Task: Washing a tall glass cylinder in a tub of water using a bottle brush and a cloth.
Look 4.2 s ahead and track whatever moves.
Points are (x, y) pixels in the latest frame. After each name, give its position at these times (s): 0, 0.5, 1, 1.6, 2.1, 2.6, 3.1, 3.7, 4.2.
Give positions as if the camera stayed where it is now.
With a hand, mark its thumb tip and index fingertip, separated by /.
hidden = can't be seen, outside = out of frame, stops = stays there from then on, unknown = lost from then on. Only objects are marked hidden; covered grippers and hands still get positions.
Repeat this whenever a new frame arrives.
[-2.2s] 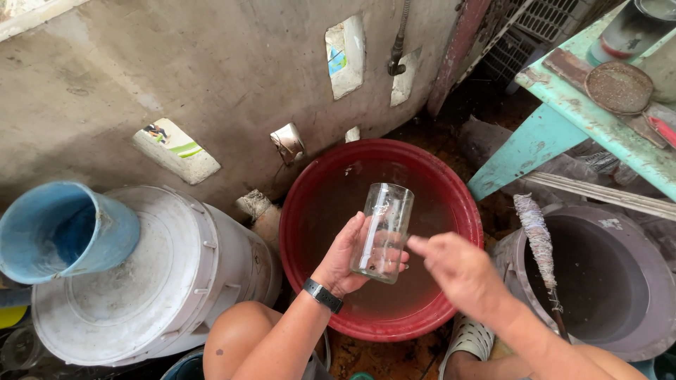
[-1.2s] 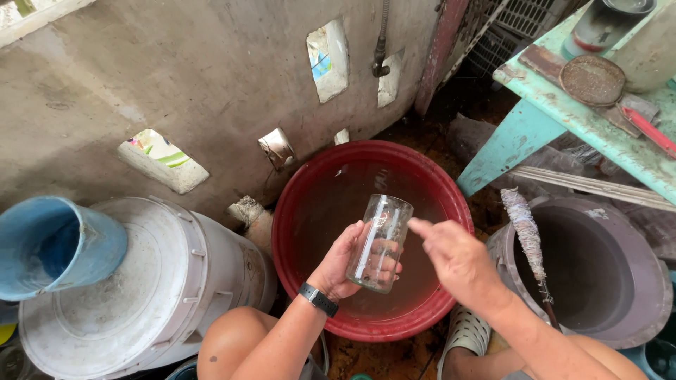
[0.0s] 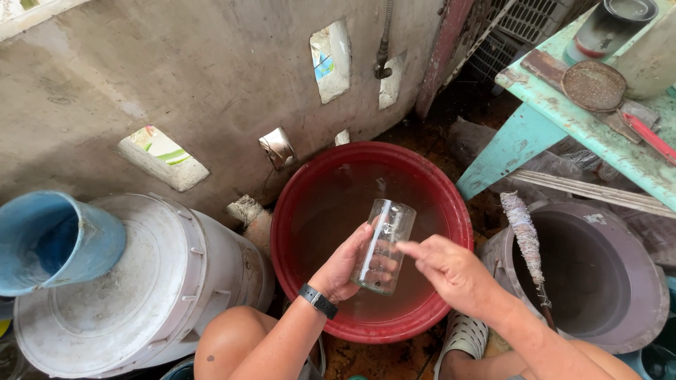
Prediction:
right hand: (421, 260)/(402, 239) (424, 257)/(405, 248) (427, 250)/(411, 237) (431, 250)/(414, 234) (434, 246)/(416, 228) (433, 247)/(416, 228) (431, 253)/(411, 235) (432, 250)/(413, 236) (433, 247)/(414, 236)

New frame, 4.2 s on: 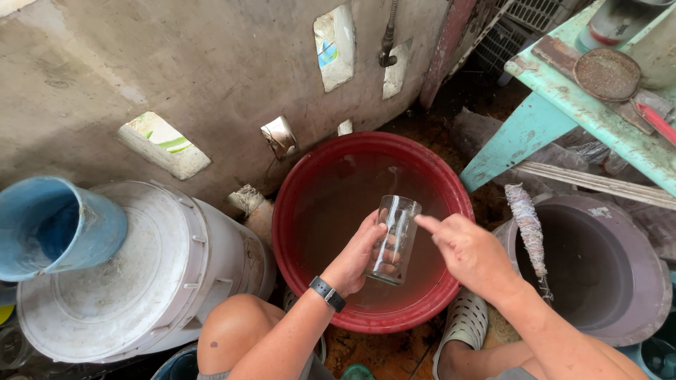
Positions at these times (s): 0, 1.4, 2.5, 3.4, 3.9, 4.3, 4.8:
tall clear glass cylinder: (392, 240) (392, 237) (383, 228) (388, 229) (393, 229) stops
small thin metal scraper blade: hidden hidden (394, 269) hidden hidden (424, 202) (409, 228)
left hand: (385, 226)/(385, 212) (382, 222)/(386, 212) (372, 214)/(386, 209) (371, 216)/(391, 215) (378, 216)/(387, 208) stops
right hand: (436, 240)/(417, 229) (436, 245)/(418, 228) (423, 273)/(400, 266) (420, 261)/(400, 249) (434, 235)/(418, 221) (438, 231)/(428, 222) (429, 245)/(409, 233)

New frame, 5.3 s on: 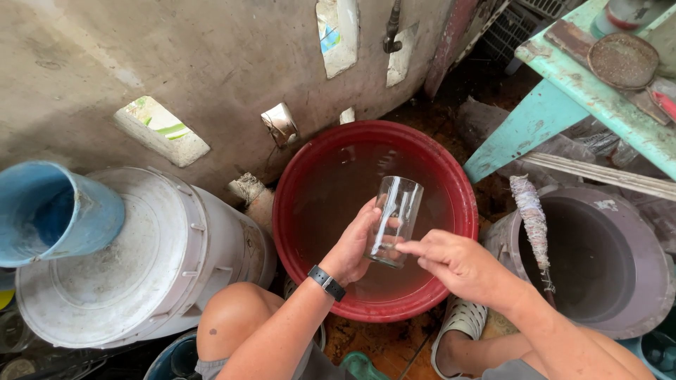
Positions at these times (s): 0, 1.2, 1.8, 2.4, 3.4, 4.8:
small thin metal scraper blade: (395, 246) (411, 216) hidden hidden hidden hidden
left hand: (381, 209)/(386, 196) (382, 211)/(390, 199) (380, 209)/(387, 199) (376, 208)/(388, 198) (381, 212)/(395, 204) (371, 207)/(403, 213)
right hand: (424, 252)/(402, 239) (436, 233)/(419, 215) (420, 255)/(394, 243) (423, 249)/(401, 237) (431, 239)/(411, 223) (436, 227)/(421, 211)

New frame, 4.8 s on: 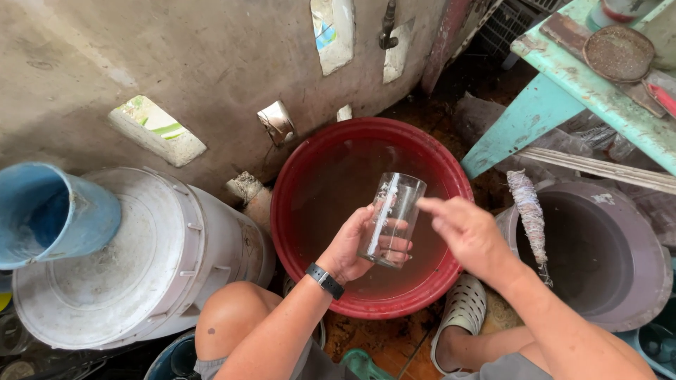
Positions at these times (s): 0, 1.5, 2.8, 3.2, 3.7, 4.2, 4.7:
left hand: (369, 204)/(401, 210) (379, 209)/(389, 198) (385, 210)/(390, 195) (378, 207)/(391, 196) stops
right hand: (434, 223)/(420, 207) (431, 228)/(413, 214) (435, 225)/(418, 208) (444, 216)/(431, 197) (421, 245)/(398, 231) (438, 220)/(423, 204) (421, 245)/(399, 229)

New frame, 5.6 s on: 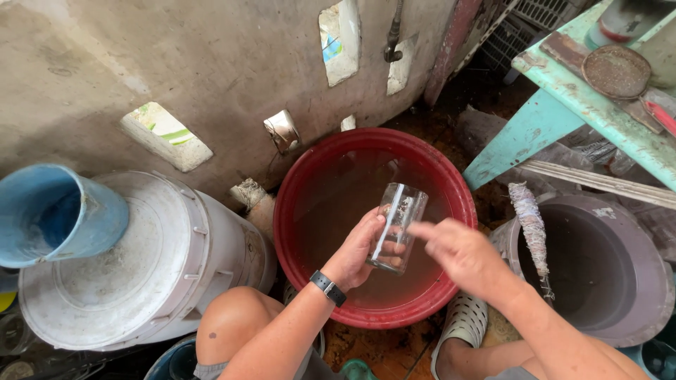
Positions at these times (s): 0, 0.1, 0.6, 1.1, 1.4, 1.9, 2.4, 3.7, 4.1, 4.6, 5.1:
right hand: (427, 249)/(408, 234) (424, 253)/(401, 240) (437, 235)/(420, 216) (425, 250)/(407, 236) (425, 253)/(404, 239) (437, 234)/(423, 213) (422, 253)/(403, 240) (420, 255)/(398, 241) (435, 238)/(417, 221) (430, 246)/(410, 231) (436, 235)/(420, 218)

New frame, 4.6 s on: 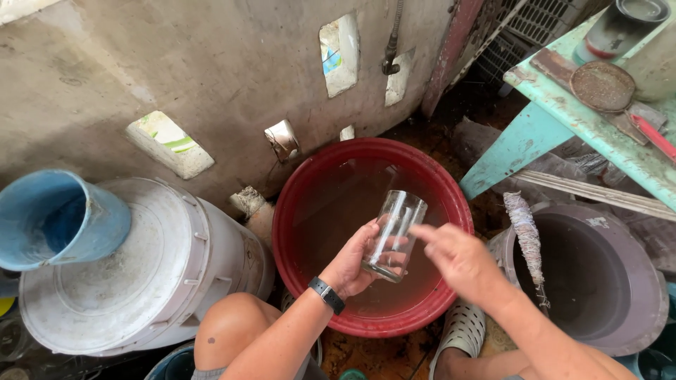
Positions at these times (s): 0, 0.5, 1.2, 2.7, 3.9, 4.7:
right hand: (427, 252)/(407, 237) (432, 241)/(416, 224) (436, 237)/(421, 221) (423, 252)/(406, 236) (436, 235)/(421, 220) (424, 254)/(402, 240)

